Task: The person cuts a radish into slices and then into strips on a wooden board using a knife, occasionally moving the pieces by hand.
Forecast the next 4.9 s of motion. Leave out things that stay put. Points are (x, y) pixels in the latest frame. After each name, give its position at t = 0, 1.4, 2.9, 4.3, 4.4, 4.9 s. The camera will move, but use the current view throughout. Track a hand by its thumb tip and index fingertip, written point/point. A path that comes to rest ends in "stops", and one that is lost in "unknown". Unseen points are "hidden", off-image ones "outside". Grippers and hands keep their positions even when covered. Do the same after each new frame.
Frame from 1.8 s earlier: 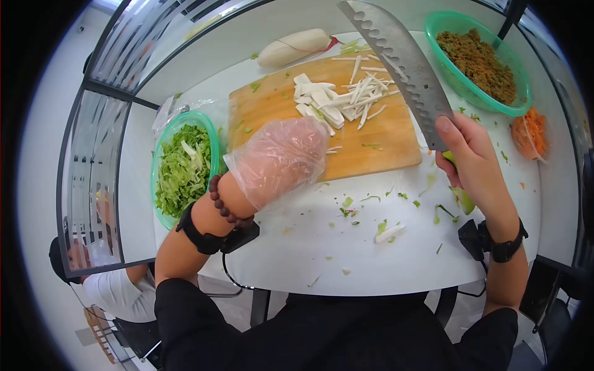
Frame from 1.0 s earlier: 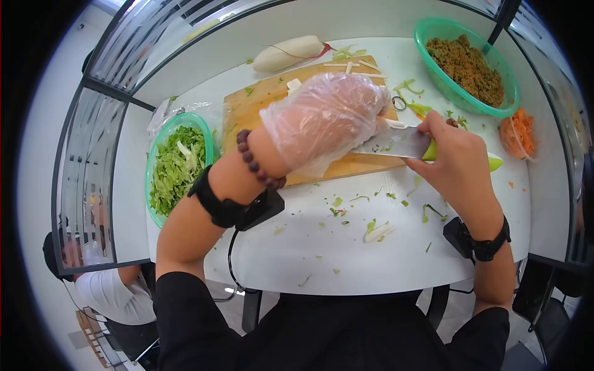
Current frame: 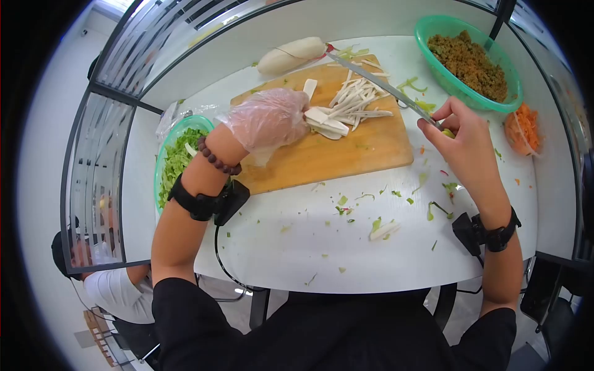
kitchen knife with green handle: (394, 94) (378, 97) (340, 172) (343, 174) (344, 177) (340, 176)
left hand: (302, 128)/(298, 112) (297, 192)/(299, 167) (302, 218)/(308, 189) (304, 212)/(310, 183) (303, 213)/(311, 185) (298, 217)/(307, 189)
right hand: (422, 121)/(439, 124) (414, 133)/(429, 137) (370, 186)/(381, 178) (380, 176)/(384, 169) (381, 176)/(386, 169) (373, 173)/(373, 163)

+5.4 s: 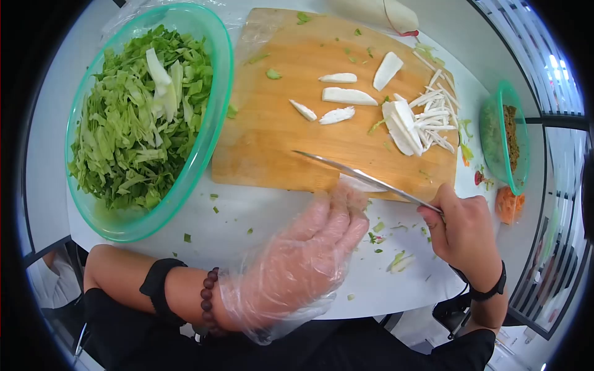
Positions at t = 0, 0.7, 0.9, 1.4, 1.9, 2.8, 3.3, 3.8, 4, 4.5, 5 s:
kitchen knife with green handle: (385, 186) (369, 186) (372, 178) (378, 193) (379, 169) (438, 161) (485, 164) (496, 180) (498, 186) (499, 183) (500, 182)
white radish slice: (362, 183) (357, 178) (360, 183) (373, 188) (364, 180) (415, 145) stops
stack of white radish slices: (402, 126) (402, 126) (402, 126) (402, 126) (402, 126) (402, 126) (402, 126) (412, 116) (406, 107) (359, 62) (353, 62)
left hand: (330, 244)/(343, 209) (325, 250)/(342, 213) (330, 246)/(347, 208) (330, 243)/(341, 216) (329, 239)/(347, 206) (325, 239)/(345, 209) (367, 184)/(377, 159) (411, 118)/(430, 109) (409, 116)/(424, 99) (376, 75)/(386, 45) (406, 112)/(405, 94)
right hand: (418, 211)/(437, 212) (399, 201)/(426, 201) (405, 205)/(431, 206) (412, 216)/(435, 215) (402, 199)/(426, 202) (452, 205)/(464, 213) (479, 203)/(473, 197) (484, 224)/(476, 215) (484, 230)/(477, 223) (485, 226)/(477, 217) (485, 224)/(478, 218)

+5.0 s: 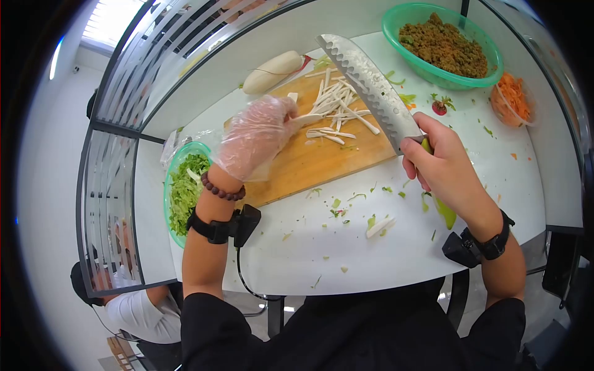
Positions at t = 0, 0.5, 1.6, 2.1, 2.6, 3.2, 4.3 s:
kitchen knife with green handle: (384, 100) (387, 96) (380, 107) (379, 106) (359, 124) (330, 156) (339, 177)
white radish slice: hidden hidden (302, 160) (305, 161) (302, 169) (302, 169) (311, 168)
left hand: (294, 126)/(288, 117) (260, 118)/(253, 105) (286, 170)/(289, 153) (299, 170)/(306, 146) (299, 205)/(301, 180) (306, 215)/(302, 187) (307, 214)/(309, 188)
right hand: (405, 144)/(402, 145) (408, 138)/(397, 128) (401, 143)/(395, 143) (400, 145)/(394, 143) (384, 156)/(393, 157) (358, 174)/(361, 170) (370, 181)/(364, 167)

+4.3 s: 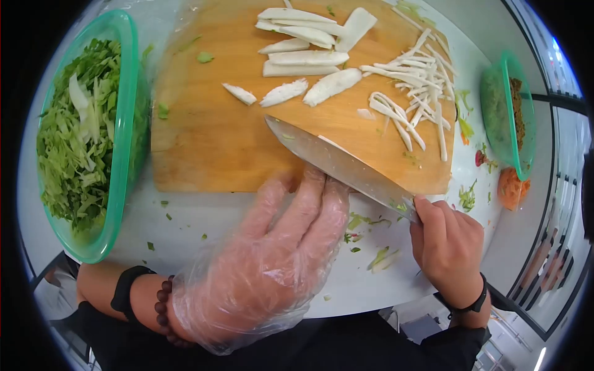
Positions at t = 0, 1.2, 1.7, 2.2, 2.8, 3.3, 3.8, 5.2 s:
kitchen knife with green handle: (362, 179) (373, 197) (370, 194) (375, 193) (367, 168) (385, 175) (376, 176) (381, 175)
white radish slice: (340, 156) (326, 168) (342, 163) (338, 164) (341, 163) stops
left hand: (304, 232)/(329, 192) (306, 247)/(329, 201) (300, 245)/(328, 205) (303, 240)/(328, 199) (304, 240)/(326, 198) (301, 240)/(327, 198) (304, 238)/(329, 198) (307, 241)/(329, 197)
right hand: (410, 215)/(419, 199) (423, 235)/(426, 221) (422, 231)/(426, 216) (424, 233)/(429, 220) (408, 215)/(421, 211) (422, 221)/(434, 221) (415, 220)/(429, 220) (412, 217)/(435, 223)

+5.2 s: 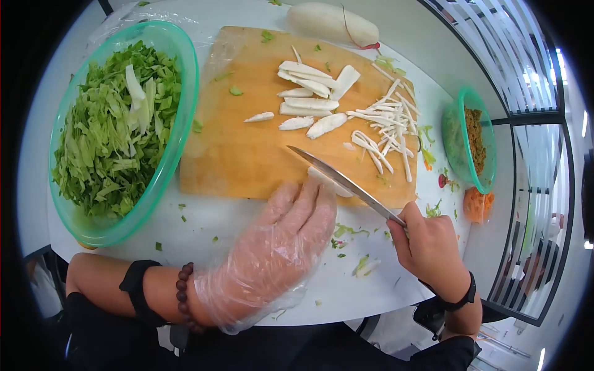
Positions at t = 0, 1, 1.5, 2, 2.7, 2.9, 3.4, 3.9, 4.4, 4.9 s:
kitchen knife with green handle: (360, 193) (371, 177) (354, 203) (396, 188) (420, 191) (425, 185) (433, 178) (421, 177) (418, 178) (418, 181)
white radish slice: (331, 182) (328, 181) (340, 177) (394, 169) (377, 161) stops
long white radish slice: (305, 112) (305, 112) (305, 112) (305, 112) (305, 112) (305, 112) (312, 105) (318, 97) (322, 101) (331, 182)
left hand: (305, 242)/(323, 206) (302, 240)/(322, 204) (313, 285)/(331, 257) (321, 260)/(348, 239) (333, 218)/(346, 186) (300, 204)/(298, 183) (310, 133)/(326, 106) (308, 122)/(318, 106) (315, 124)/(323, 101) (313, 191)/(332, 167)
right hand: (387, 224)/(405, 226) (389, 215)/(405, 219) (379, 239)/(395, 242) (425, 220)/(434, 212) (430, 219)/(441, 215) (418, 228)/(416, 227) (426, 211)/(415, 200) (416, 215)/(405, 206) stops

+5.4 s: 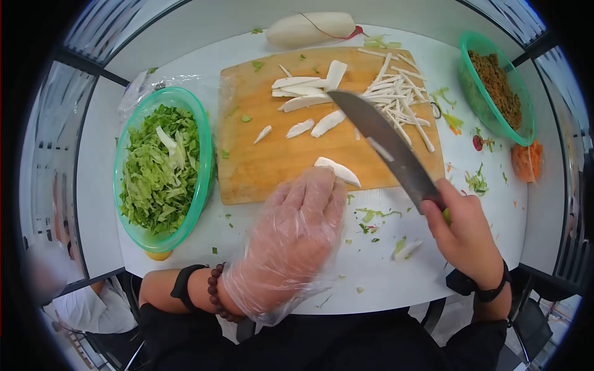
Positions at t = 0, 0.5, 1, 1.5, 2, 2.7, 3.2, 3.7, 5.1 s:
kitchen knife with green handle: (401, 161) (367, 173) (365, 180) (353, 167) (368, 176) (375, 175) (381, 188) (378, 188) (383, 166)
left hand: (326, 224)/(335, 186) (324, 226)/(332, 195) (318, 239)/(332, 196) (315, 245)/(331, 199) (315, 246)/(330, 202) (315, 244)/(333, 197) (317, 242)/(334, 198) (319, 236)/(331, 205) (318, 234)/(325, 210)
right hand: (424, 205)/(432, 204) (401, 213)/(411, 208) (405, 211)/(421, 210) (397, 192)/(406, 184) (407, 202)/(423, 200) (414, 208)/(427, 205) (420, 220)/(432, 219) (418, 221)/(430, 219) (412, 203)/(424, 201)

